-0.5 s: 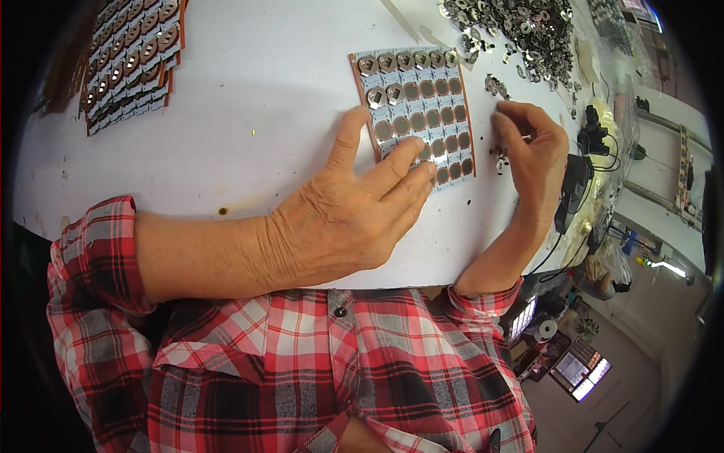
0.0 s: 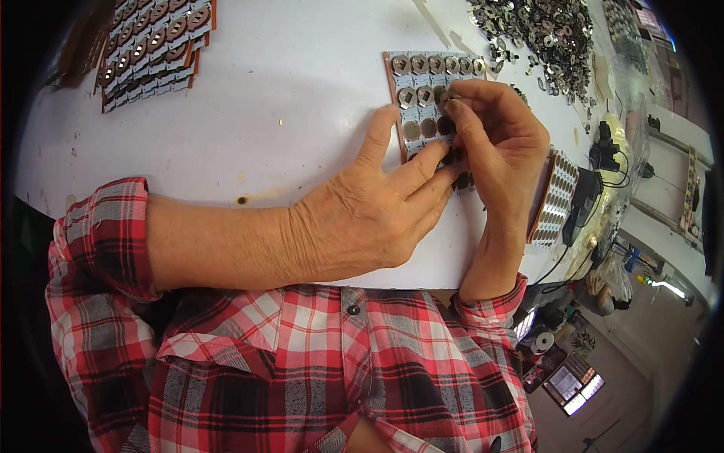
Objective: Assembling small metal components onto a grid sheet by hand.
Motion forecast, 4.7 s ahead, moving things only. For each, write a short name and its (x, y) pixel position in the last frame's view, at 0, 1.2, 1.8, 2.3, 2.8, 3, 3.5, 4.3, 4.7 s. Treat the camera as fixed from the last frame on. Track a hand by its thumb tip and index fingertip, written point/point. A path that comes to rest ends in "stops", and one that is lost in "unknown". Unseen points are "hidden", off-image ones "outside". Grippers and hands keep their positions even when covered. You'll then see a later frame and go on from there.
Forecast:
small silver metal clip: hidden hidden (524, 114) (523, 110) (521, 113) (523, 118) (516, 115) (456, 107) (458, 107)
right hand: (456, 101)/(455, 81) (484, 102)/(485, 83) (532, 127)/(534, 110) (528, 124)/(526, 112) (525, 125)/(528, 105) (529, 124)/(533, 116) (519, 122)/(521, 113) (467, 115)/(463, 97) (470, 110)/(463, 97)

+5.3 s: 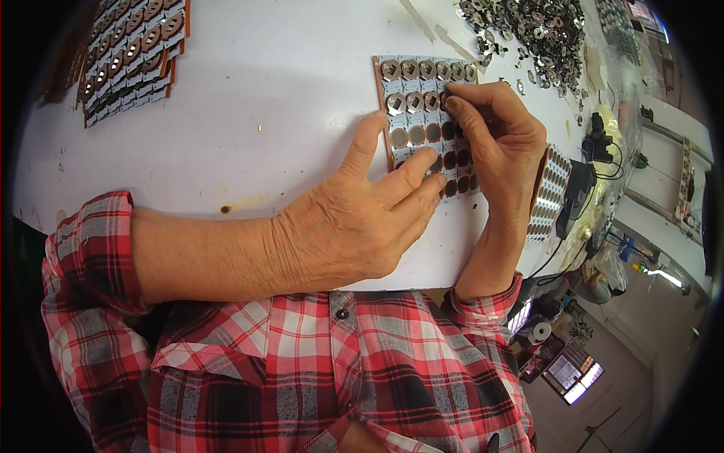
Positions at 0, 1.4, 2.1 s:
right hand: (454, 103)/(453, 87) (483, 100)/(478, 101) (486, 99)/(477, 93)

